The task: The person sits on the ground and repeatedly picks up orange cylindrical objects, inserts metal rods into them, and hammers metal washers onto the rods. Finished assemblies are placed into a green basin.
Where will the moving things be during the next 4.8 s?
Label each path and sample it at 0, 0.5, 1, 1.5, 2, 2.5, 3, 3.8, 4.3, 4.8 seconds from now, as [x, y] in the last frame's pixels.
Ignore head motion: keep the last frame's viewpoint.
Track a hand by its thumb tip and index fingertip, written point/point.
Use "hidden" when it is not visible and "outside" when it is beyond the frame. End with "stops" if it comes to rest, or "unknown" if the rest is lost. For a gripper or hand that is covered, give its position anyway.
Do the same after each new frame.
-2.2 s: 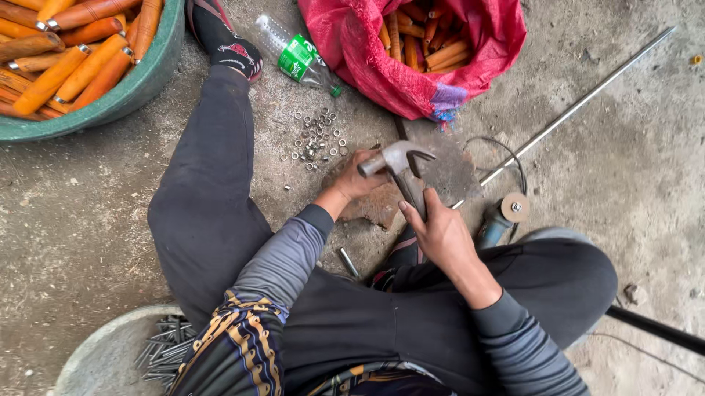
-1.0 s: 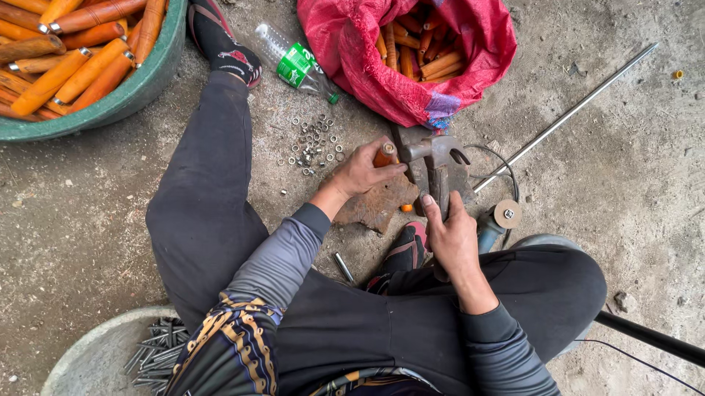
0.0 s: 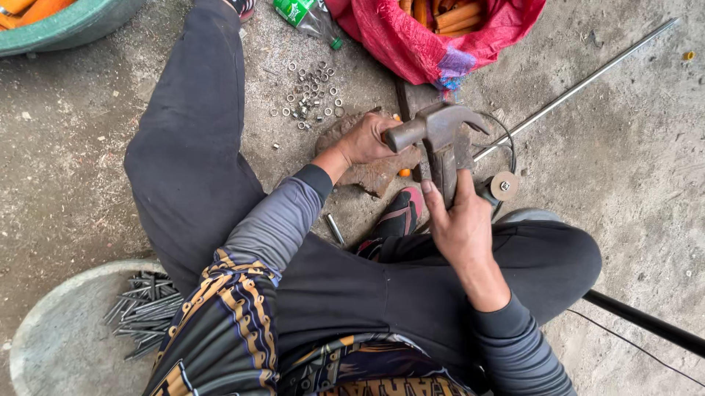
claw hammer: [443, 165] [447, 161] [411, 164] [396, 170] [395, 179] [406, 167] stops
orange wooden handle: [386, 134] [385, 128] [387, 125] [309, 59] outside stops
orange wooden handle: hidden hidden hidden hidden hidden hidden hidden [507, 66] [399, 141] [401, 142]
small metal ring: hidden hidden hidden hidden hidden hidden hidden [343, 87] [368, 102] [373, 103]
left hand: [404, 155]/[402, 146] [401, 143]/[395, 122] [407, 102]/[404, 99] [282, 21]/[291, 22] [161, 2]/[166, 2] [307, 138]/[300, 124] [302, 135]/[302, 114] [332, 87]/[343, 81] [357, 90]/[367, 93] [365, 94]/[371, 103]
right hand: [424, 191]/[445, 196] [432, 167]/[438, 177] [401, 158]/[400, 175] [387, 180]/[406, 176] [388, 187]/[404, 177] [462, 72]/[468, 73] [402, 58]/[413, 51] [493, 79]/[477, 81] [397, 162]/[413, 146] [399, 165]/[414, 150]

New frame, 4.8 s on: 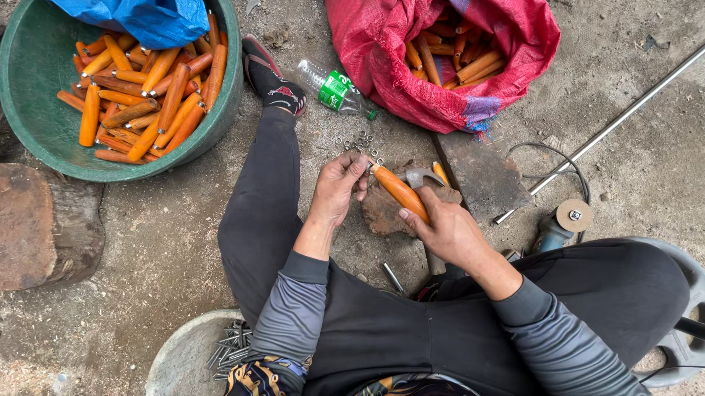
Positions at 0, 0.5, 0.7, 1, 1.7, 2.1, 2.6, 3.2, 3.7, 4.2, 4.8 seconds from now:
claw hammer: [426, 215] [426, 215] [426, 215] [426, 215] [448, 182] [477, 204] [462, 202] [440, 200] [443, 196] [455, 192] [466, 198]
orange wooden handle: [401, 195] [401, 196] [397, 197] [390, 182] [402, 180] [411, 180] [414, 184] hidden hidden hidden [415, 180]
small metal ring: [372, 165] [372, 170] [371, 172] [377, 151] [405, 176] [415, 177] hidden hidden hidden hidden hidden
left hand: [363, 159]/[371, 165] [370, 165]/[373, 168] [372, 166]/[375, 168] [361, 155]/[371, 148] [425, 178]/[414, 185] [427, 185]/[422, 184] [433, 191]/[424, 184] [428, 192]/[426, 176] [431, 190]/[431, 173] [435, 188]/[430, 161] [439, 195]/[433, 179]
right hand: [401, 216]/[417, 200] [404, 216]/[422, 207] [400, 217]/[415, 205] [384, 208]/[398, 195] [440, 200]/[449, 211] [455, 225]/[475, 221] [439, 222]/[460, 218] [424, 218]/[449, 217] [429, 216]/[456, 216] [440, 215]/[464, 219] [440, 221]/[454, 226]

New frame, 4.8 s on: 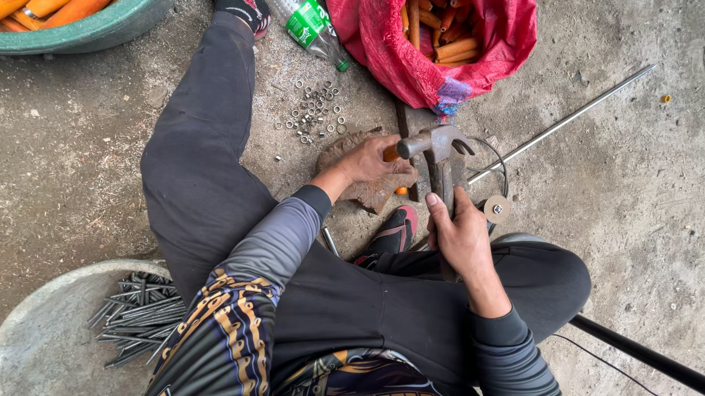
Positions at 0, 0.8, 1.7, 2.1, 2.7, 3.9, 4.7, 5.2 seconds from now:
claw hammer: [442, 181] [425, 184] [425, 188] [446, 171] [393, 180] stops
orange wooden handle: [391, 153] hidden hidden [381, 151] [271, 52] hidden hidden hidden
orange wooden handle: hidden hidden hidden hidden hidden hidden [558, 80] [408, 155]
small metal ring: hidden hidden hidden [394, 104] [212, 29] hidden hidden hidden
small metal ring: hidden hidden hidden hidden hidden hidden [348, 104] [384, 134]
left hand: [413, 173]/[407, 157] [405, 172]/[401, 160] [402, 168]/[402, 154] [400, 138]/[398, 131] [215, 25]/[244, 19] [286, 148]/[270, 140] [352, 110]/[349, 99] [378, 130]/[384, 132]
right hand: [430, 197]/[436, 205] [417, 199]/[431, 204] [418, 199]/[433, 197] [439, 161]/[433, 182] [385, 186]/[403, 179] [406, 63]/[415, 51] [604, 54]/[562, 54] [400, 166]/[412, 154]

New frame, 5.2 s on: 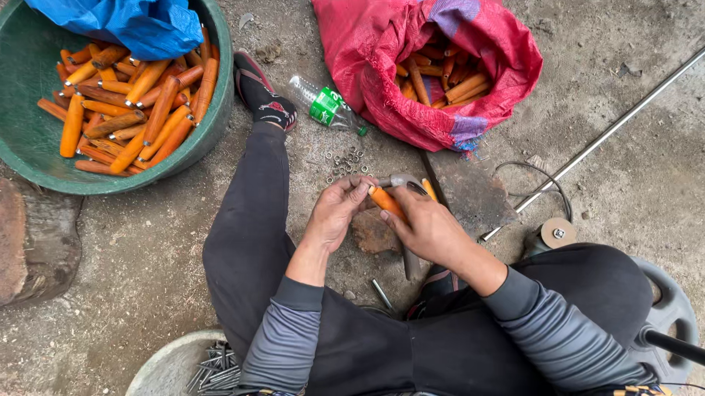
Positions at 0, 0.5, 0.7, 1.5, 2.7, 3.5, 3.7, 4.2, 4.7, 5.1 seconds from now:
claw hammer: [408, 225] [408, 225] [408, 225] [443, 202] [403, 217] [410, 219] [416, 219] [437, 216] [438, 223] [439, 212]
orange wooden handle: [389, 205] [389, 202] [393, 197] [385, 197] hidden hidden hidden [395, 190] [402, 198] [405, 196]
small metal ring: [370, 188] [377, 183] [381, 180] [389, 194] hidden hidden hidden [403, 184] [410, 194] [415, 192]
left hand: [362, 187]/[371, 185] [373, 190]/[375, 181] [392, 199]/[394, 178] [404, 194]/[398, 194] [408, 207]/[406, 187] [415, 207]/[416, 186] [414, 205]/[412, 181] [413, 198]/[410, 183] [417, 205]/[408, 200] [421, 206]/[413, 201]
right hand: [383, 218]/[394, 202] [379, 212]/[390, 191] [385, 208]/[399, 185] [431, 224]/[436, 232] [407, 238]/[429, 235] [414, 235]/[438, 235] [417, 239]/[436, 241] [432, 230]/[441, 241] [431, 240]/[444, 234] [439, 241]/[455, 243]

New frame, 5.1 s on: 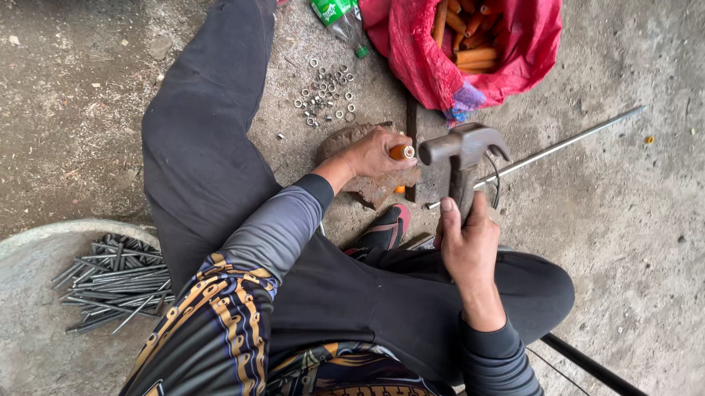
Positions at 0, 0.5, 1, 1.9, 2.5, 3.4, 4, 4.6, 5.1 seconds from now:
claw hammer: [462, 179] [456, 180] [460, 187] [418, 182] [400, 179] [396, 184] stops
orange wooden handle: [400, 152] [401, 151] [386, 158] [391, 151] outside outside stops
yellow-orange wooden handle: [400, 188] [400, 188] [400, 188] [400, 188] [400, 188] [400, 188] [400, 188] [404, 160] [402, 159]
small metal ring: [409, 152] [411, 150] [415, 118] [414, 93] outside outside stops
left hand: [412, 168]/[403, 160] [410, 166]/[410, 150] [418, 148]/[411, 117] [406, 98]/[413, 85] outside [309, 127]/[307, 112] [300, 146]/[296, 126] [280, 138]/[282, 131] [355, 97]/[360, 97]
right hand: [442, 206]/[449, 213] [436, 205]/[445, 207] [448, 188]/[437, 205] [405, 181]/[404, 199] [390, 184]/[407, 178] [434, 123]/[442, 128] [458, 103]/[466, 85] [403, 184]/[402, 187] [402, 171]/[402, 169]

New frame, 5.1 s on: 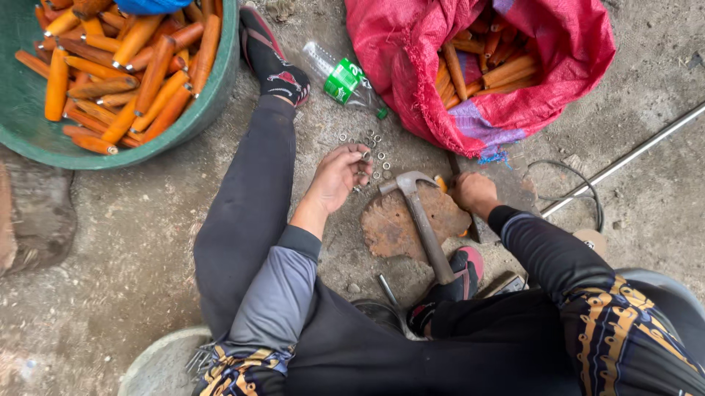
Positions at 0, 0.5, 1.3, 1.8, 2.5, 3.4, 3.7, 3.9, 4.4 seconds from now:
claw hammer: [422, 220] [422, 220] [422, 220] [422, 220] [425, 219] [473, 238] [475, 235] [445, 249] [446, 237]
yellow-orange wooden handle: [443, 184] [452, 182] [430, 227] [428, 225] [396, 202] [414, 213] [415, 212] hidden hidden
small metal ring: [365, 156] [374, 181] [406, 184] [403, 189] [402, 187] hidden hidden hidden hidden
left hand: [356, 152]/[363, 149] [362, 179]/[375, 175] [395, 181]/[405, 178] [398, 189]/[405, 183] [423, 198]/[417, 188] [439, 219]/[432, 206] [438, 215]/[437, 200] [439, 221]/[438, 204] [439, 219]/[438, 193]
right hand: [456, 190]/[458, 187] [449, 179]/[458, 165] [430, 232]/[441, 204] [426, 235]/[433, 209] [406, 233]/[434, 211] [462, 272]/[485, 275] [466, 277]/[484, 284] [440, 268]/[466, 265] [440, 265]/[464, 259]

